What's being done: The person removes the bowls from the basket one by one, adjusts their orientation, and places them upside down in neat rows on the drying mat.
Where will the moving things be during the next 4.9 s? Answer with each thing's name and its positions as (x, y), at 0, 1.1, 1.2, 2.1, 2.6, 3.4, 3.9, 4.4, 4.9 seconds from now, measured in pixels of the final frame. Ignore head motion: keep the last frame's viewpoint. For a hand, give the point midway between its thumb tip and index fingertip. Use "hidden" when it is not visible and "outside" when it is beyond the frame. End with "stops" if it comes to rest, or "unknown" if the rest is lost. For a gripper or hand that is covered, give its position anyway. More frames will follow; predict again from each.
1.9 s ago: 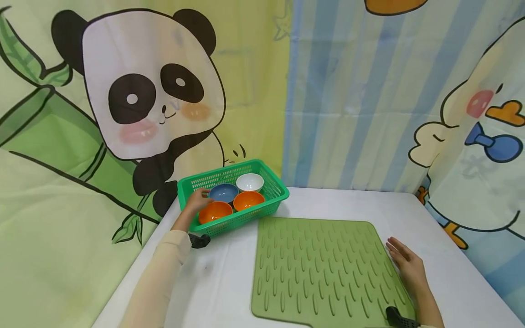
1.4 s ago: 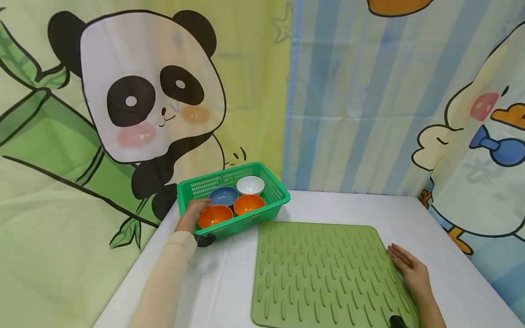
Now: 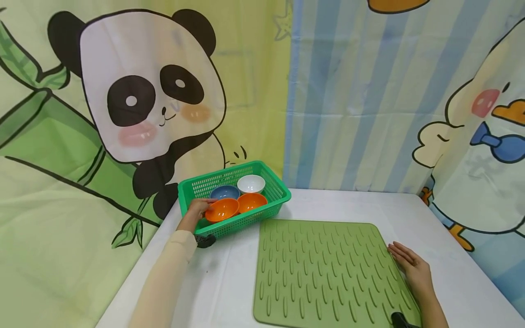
orange plastic bowl: (221, 210) (275, 211) (279, 216) (297, 227) (296, 228) (301, 219) (301, 235) (296, 230) (294, 233)
left hand: (211, 206) (263, 196) (267, 200) (285, 206) (284, 208) (283, 227) (289, 239) (287, 231) (288, 233)
right hand: (395, 249) (394, 249) (393, 249) (308, 236) (307, 234) (313, 213) (308, 224) (303, 219) (301, 223)

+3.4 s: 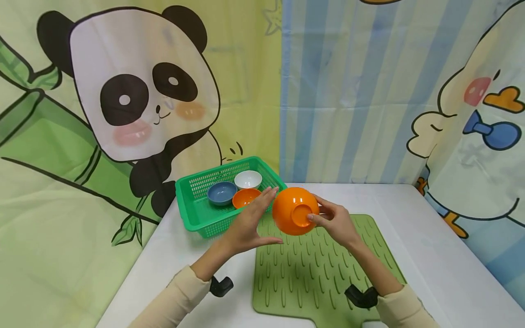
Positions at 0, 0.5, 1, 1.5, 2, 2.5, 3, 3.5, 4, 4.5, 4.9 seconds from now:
orange plastic bowl: (295, 211) (296, 227) (292, 223) (291, 227) (291, 232) stops
left hand: (278, 220) (285, 232) (283, 225) (285, 227) (285, 233) (285, 232) (285, 232) (285, 227) (250, 158) (242, 178) (240, 188)
right hand: (308, 206) (304, 217) (299, 212) (297, 216) (298, 222) (298, 221) (294, 224) stops

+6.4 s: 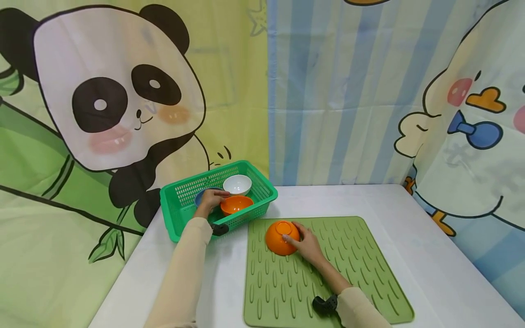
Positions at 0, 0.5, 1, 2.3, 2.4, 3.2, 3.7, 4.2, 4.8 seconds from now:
orange plastic bowl: (236, 205) (238, 205) (238, 206) (261, 213) (266, 221) (278, 224) (279, 227) (290, 214) (281, 233)
left hand: (224, 198) (225, 202) (225, 203) (252, 197) (258, 203) (271, 204) (273, 205) (262, 194) (273, 234)
right hand: (286, 230) (287, 230) (287, 230) (286, 229) (287, 230) (292, 235) (292, 235) (302, 218) (293, 224)

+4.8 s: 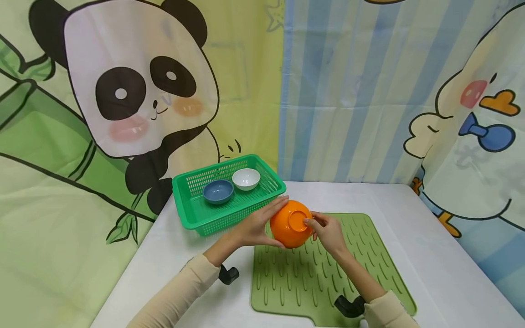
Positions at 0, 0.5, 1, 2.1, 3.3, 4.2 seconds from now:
orange plastic bowl: (292, 224) (292, 224) (306, 217) (350, 236) stops
left hand: (283, 226) (284, 226) (299, 219) (344, 235) (341, 234) (238, 141)
right hand: (303, 217) (304, 216) (319, 214) (356, 233) (349, 224) (349, 227)

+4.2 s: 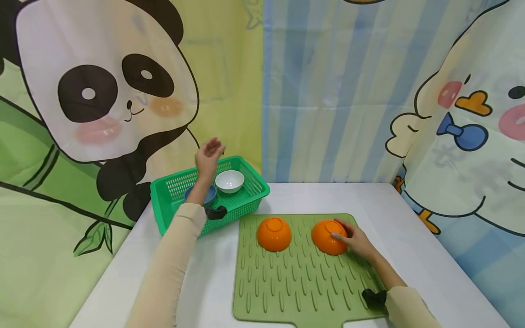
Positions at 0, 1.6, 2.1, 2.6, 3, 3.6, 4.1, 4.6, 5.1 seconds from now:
blue bowl: (200, 194) (200, 194) (203, 190) (205, 184) (208, 180) (256, 230) (265, 232) (271, 228) (271, 228)
left hand: (218, 143) (183, 191) unknown
right hand: (333, 228) (333, 229) (334, 229) (334, 228) (335, 227) (334, 227) (322, 218) (280, 236) (279, 234)

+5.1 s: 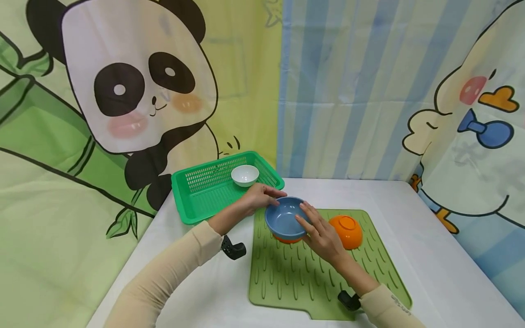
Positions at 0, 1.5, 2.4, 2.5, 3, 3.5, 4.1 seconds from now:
blue bowl: (288, 219) (292, 221) (290, 250) (290, 257) (288, 269) stops
left hand: (281, 201) (281, 227) (280, 253) (280, 258) (280, 270) stops
right hand: (296, 226) (300, 221) (296, 246) (295, 252) (293, 263) (294, 261) (291, 257)

